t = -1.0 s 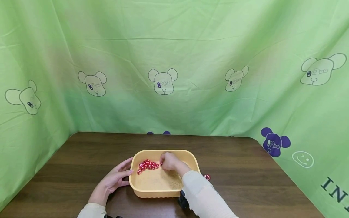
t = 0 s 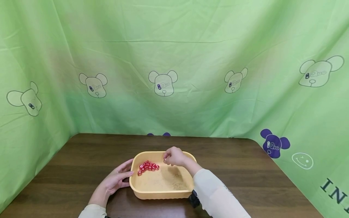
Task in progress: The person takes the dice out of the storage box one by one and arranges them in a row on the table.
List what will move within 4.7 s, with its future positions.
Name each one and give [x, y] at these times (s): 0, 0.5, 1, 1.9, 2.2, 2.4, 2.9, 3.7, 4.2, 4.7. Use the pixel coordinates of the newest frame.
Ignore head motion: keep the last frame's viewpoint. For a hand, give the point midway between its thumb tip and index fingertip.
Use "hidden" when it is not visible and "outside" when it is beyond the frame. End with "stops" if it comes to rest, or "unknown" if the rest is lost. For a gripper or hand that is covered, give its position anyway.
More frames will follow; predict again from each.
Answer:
red die with white pips: [165, 159] [175, 154] [193, 153] [214, 168] [215, 174] [214, 177] stops
right hand: [174, 162] [184, 157] [202, 155] [224, 170] [225, 176] [224, 178] [222, 180] [220, 179] [220, 169] [214, 154]

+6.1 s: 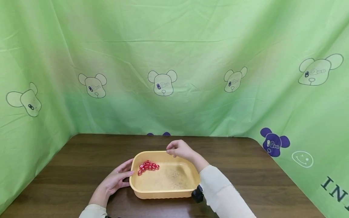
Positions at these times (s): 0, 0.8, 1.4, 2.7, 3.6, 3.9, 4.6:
red die with white pips: [158, 167] [158, 167] [158, 167] [158, 167] [157, 162] [159, 159] [181, 152]
right hand: [176, 151] [168, 161] [167, 165] [167, 169] [166, 163] [168, 160] [190, 153]

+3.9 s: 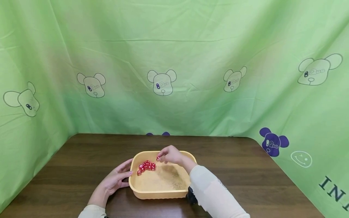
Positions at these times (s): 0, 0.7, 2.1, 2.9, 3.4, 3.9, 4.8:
red die with white pips: [158, 159] [181, 152] [214, 171] [215, 178] stops
right hand: [167, 160] [190, 153] [224, 172] [224, 178] [223, 177] [219, 163] [188, 148]

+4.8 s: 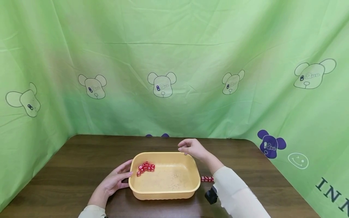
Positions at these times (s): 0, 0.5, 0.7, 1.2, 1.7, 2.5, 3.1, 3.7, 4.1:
red die with white pips: hidden hidden hidden [152, 169] [152, 169] [152, 170] [152, 169] [158, 161] [166, 157]
right hand: [188, 149] [172, 150] [167, 152] [162, 161] [163, 166] [162, 172] [163, 171] [168, 163] [175, 159]

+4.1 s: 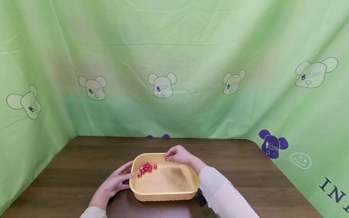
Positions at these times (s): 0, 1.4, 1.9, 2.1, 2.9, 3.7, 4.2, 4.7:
red die with white pips: [167, 158] [211, 159] [218, 170] [218, 174] [218, 179] stops
right hand: [175, 159] [221, 160] [228, 171] [228, 175] [227, 180] [228, 177] [223, 163] [208, 152]

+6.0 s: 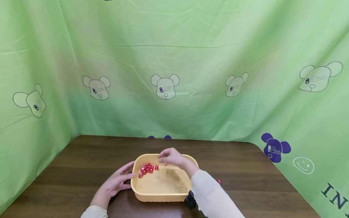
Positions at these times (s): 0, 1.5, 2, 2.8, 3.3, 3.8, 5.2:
red die with white pips: [156, 168] [157, 170] [158, 171] [161, 167] [171, 160] [189, 155] [223, 175]
right hand: [168, 160] [166, 171] [168, 173] [171, 169] [180, 162] [197, 157] [232, 176]

